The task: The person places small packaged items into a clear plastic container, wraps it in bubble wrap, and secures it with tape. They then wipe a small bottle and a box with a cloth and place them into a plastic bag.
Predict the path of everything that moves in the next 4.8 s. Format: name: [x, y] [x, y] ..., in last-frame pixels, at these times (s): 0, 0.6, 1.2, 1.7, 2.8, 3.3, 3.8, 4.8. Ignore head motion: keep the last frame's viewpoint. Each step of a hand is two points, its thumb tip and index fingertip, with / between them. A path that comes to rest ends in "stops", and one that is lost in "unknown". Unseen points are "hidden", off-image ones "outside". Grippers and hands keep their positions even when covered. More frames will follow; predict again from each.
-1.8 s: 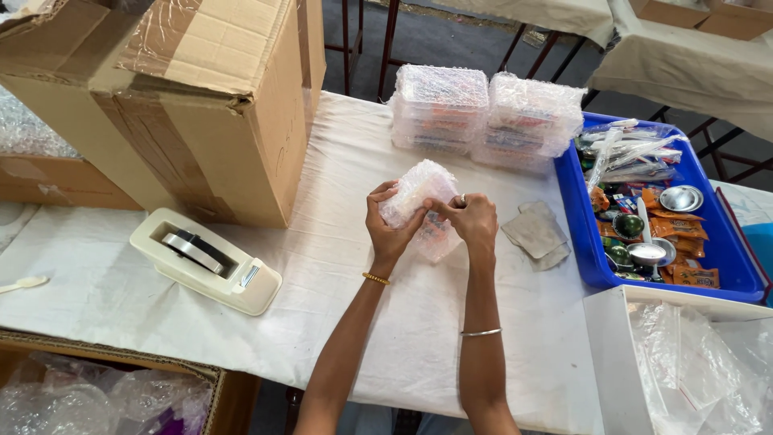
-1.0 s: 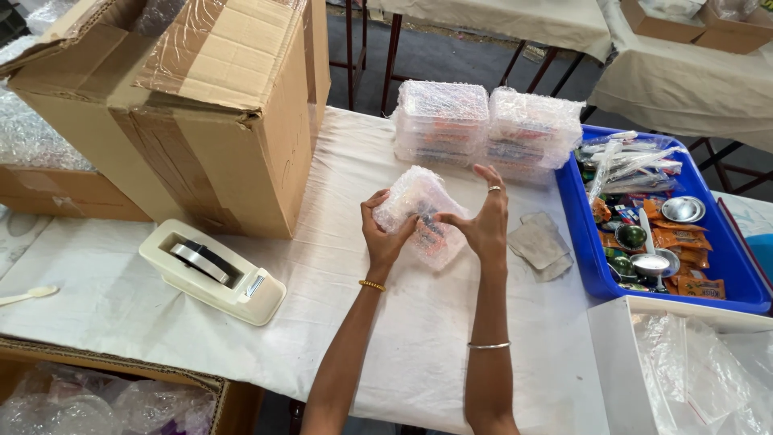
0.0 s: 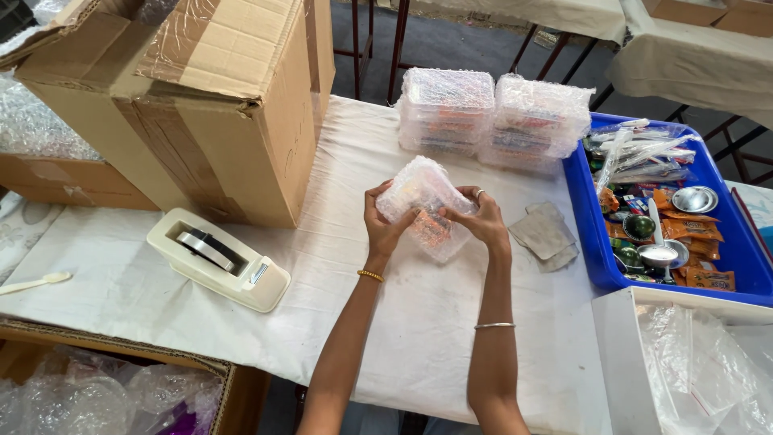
bubble-wrapped clear plastic container: [426, 209] [436, 193] [448, 193] [444, 210] [368, 92] [381, 116] [383, 123] [383, 123]
left hand: [418, 212]/[392, 186] [413, 210]/[381, 182] [357, 191]/[405, 183] [395, 209]/[409, 197] [367, 105]/[336, 109] [392, 126]/[382, 139] [412, 160]/[391, 164] [473, 247]/[473, 234]
right hand: [439, 215]/[458, 189] [444, 216]/[464, 176] [469, 209]/[466, 188] [464, 259]/[472, 208] [589, 272]/[630, 229] [590, 271]/[633, 230] [592, 275]/[640, 233] [697, 233]/[708, 225]

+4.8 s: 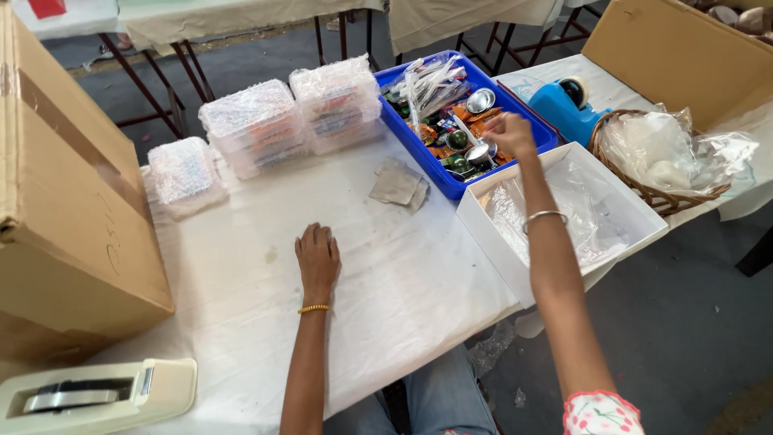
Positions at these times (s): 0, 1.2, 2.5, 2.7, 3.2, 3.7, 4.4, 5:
small red and blue toothpaste box: hidden hidden hidden hidden hidden [443, 115] [365, 213] [365, 213]
small orange packet: hidden hidden hidden hidden hidden [448, 107] [369, 201] [369, 201]
left hand: [332, 240]/[326, 229] [347, 222]/[342, 227] [360, 232]/[353, 242] stops
right hand: [484, 137]/[488, 128] [491, 119]/[499, 107] [458, 130]/[461, 127] [458, 130]/[460, 127] [461, 132]/[466, 131] [461, 114]/[466, 107] [390, 128]/[377, 127] [446, 134]/[446, 128]

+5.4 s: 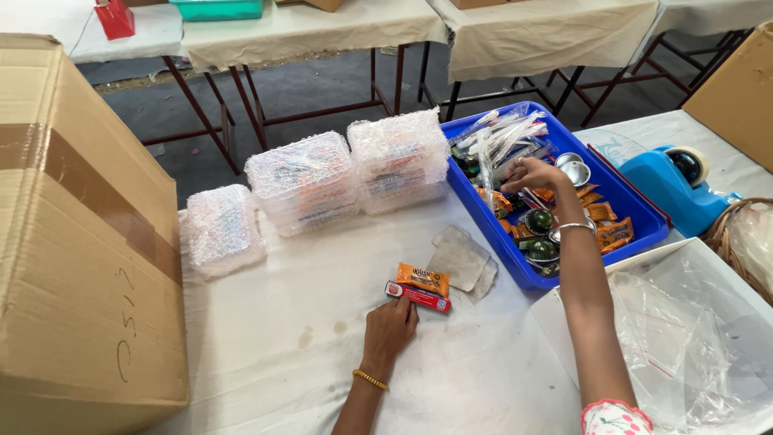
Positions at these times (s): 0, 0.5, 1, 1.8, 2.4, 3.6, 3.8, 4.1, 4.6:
beige wiping cloth: [463, 262] [463, 262] [463, 262] [463, 262] [471, 243] [401, 294] [399, 294] [442, 278] [415, 292]
small dark green bottle: hidden hidden hidden [452, 183] [397, 283] [393, 280] [392, 279] [422, 295] [411, 267]
left hand: [412, 305]/[406, 312] [413, 304]/[407, 310] [413, 303]/[407, 309] [411, 290]/[396, 283] [400, 293]/[388, 282] [398, 303]/[386, 292] [394, 304]/[381, 299] [422, 309]/[416, 293] [403, 302]/[401, 290]
right hand: [503, 196]/[507, 184] [503, 204]/[496, 193] [506, 200]/[499, 191] [445, 194]/[455, 181] [456, 252]/[469, 235] [403, 273]/[384, 278] [402, 272]/[385, 278] [454, 252]/[428, 249] [413, 274]/[395, 275]

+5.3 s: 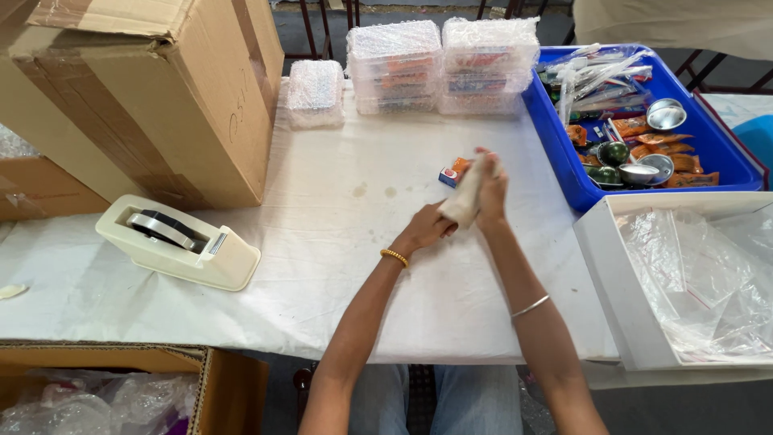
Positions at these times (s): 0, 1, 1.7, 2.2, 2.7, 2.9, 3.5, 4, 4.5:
beige wiping cloth: [467, 191] [463, 201] [449, 211] [466, 180] [445, 209] [435, 205] [429, 208] [417, 184] [461, 186]
small dark green bottle: hidden [478, 171] [441, 166] [423, 186] [430, 193] [422, 182] [419, 170] [424, 173] [460, 173]
left hand: [454, 215]/[457, 211] [457, 206]/[463, 218] [432, 177]/[423, 167] [437, 187]/[439, 188] [439, 198]/[439, 192] [437, 195]/[432, 179] [426, 184]/[428, 161] [434, 193]/[441, 188] [451, 205]/[460, 199]
right hand: [489, 155]/[475, 151] [474, 163]/[468, 158] [452, 173]/[446, 181] [454, 177]/[482, 156] [452, 174]/[439, 187] [445, 178]/[435, 190] [444, 173]/[424, 186] [425, 185]/[439, 159] [475, 167]/[459, 183]

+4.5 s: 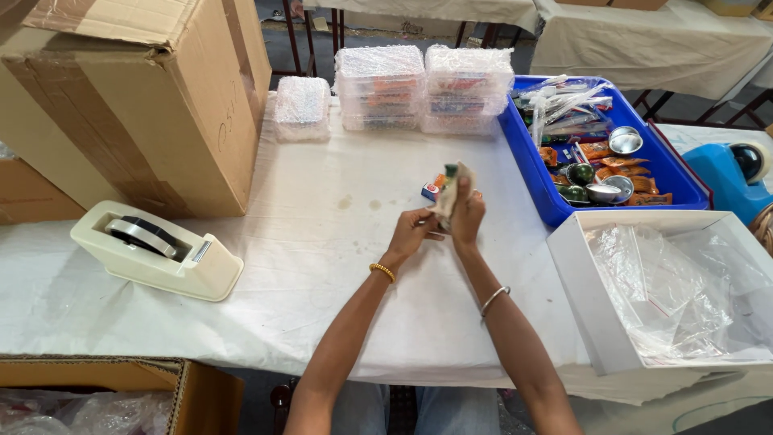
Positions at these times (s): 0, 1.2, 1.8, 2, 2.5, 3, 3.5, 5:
beige wiping cloth: [449, 201] [449, 197] [444, 189] [435, 195] [484, 176] [488, 173] [462, 191] [470, 192]
small dark green bottle: [447, 188] [450, 178] [373, 177] [378, 181] [371, 179] stops
small red and blue toothpaste box: [432, 192] [432, 192] [432, 192] [425, 190] [474, 163] [475, 156] [445, 178] [426, 214]
small orange packet: [441, 181] [441, 181] [441, 183] [441, 183] [460, 180] [446, 201] stops
left hand: [438, 219]/[446, 213] [432, 211]/[435, 225] [379, 191]/[364, 194] [378, 199]/[362, 186] [405, 203]/[405, 191] [437, 221]/[433, 193] [442, 219]/[437, 191] [436, 212]/[442, 237]
right hand: [462, 183]/[445, 198] [465, 180]/[435, 178] [443, 197]/[468, 169] [429, 209]/[447, 184] [472, 182]/[491, 183] [479, 175]/[498, 162] [473, 182]/[449, 189] [469, 177]/[458, 189]

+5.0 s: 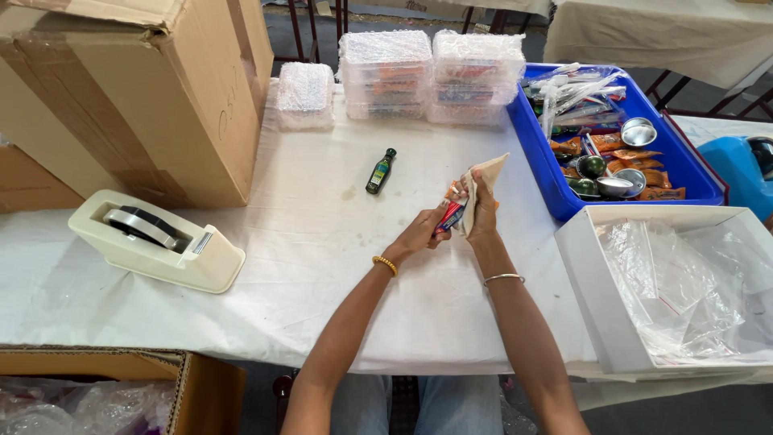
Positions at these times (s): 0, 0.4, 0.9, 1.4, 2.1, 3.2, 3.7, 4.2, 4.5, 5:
beige wiping cloth: [481, 184] [496, 186] [477, 186] [466, 183] [451, 190] [428, 209] [420, 194] [446, 184] [441, 185] [439, 171]
small red and blue toothpaste box: [454, 213] [466, 203] [459, 206] [451, 206] [460, 172] [408, 198] [399, 182] [379, 173] [393, 177] [389, 189]
small orange packet: [473, 198] [473, 198] [473, 198] [473, 198] [473, 198] [473, 198] [473, 198] [451, 193] [439, 189] [418, 184]
left hand: [445, 204]/[450, 229] [464, 218]/[454, 195] [468, 236]/[462, 199] [463, 222]/[457, 198] [442, 198]/[410, 169] [409, 191]/[405, 178] [391, 175]/[385, 164] [374, 169]/[354, 167] [389, 179]/[382, 168] [436, 201]/[430, 187]
right hand: [481, 168]/[468, 181] [515, 164]/[494, 181] [479, 168]/[464, 183] [483, 167]/[460, 183] [461, 172]/[440, 180] [411, 218]/[416, 218] [416, 198]/[432, 186] [446, 198]/[469, 179] [441, 199]/[461, 185] [440, 176]/[448, 178]

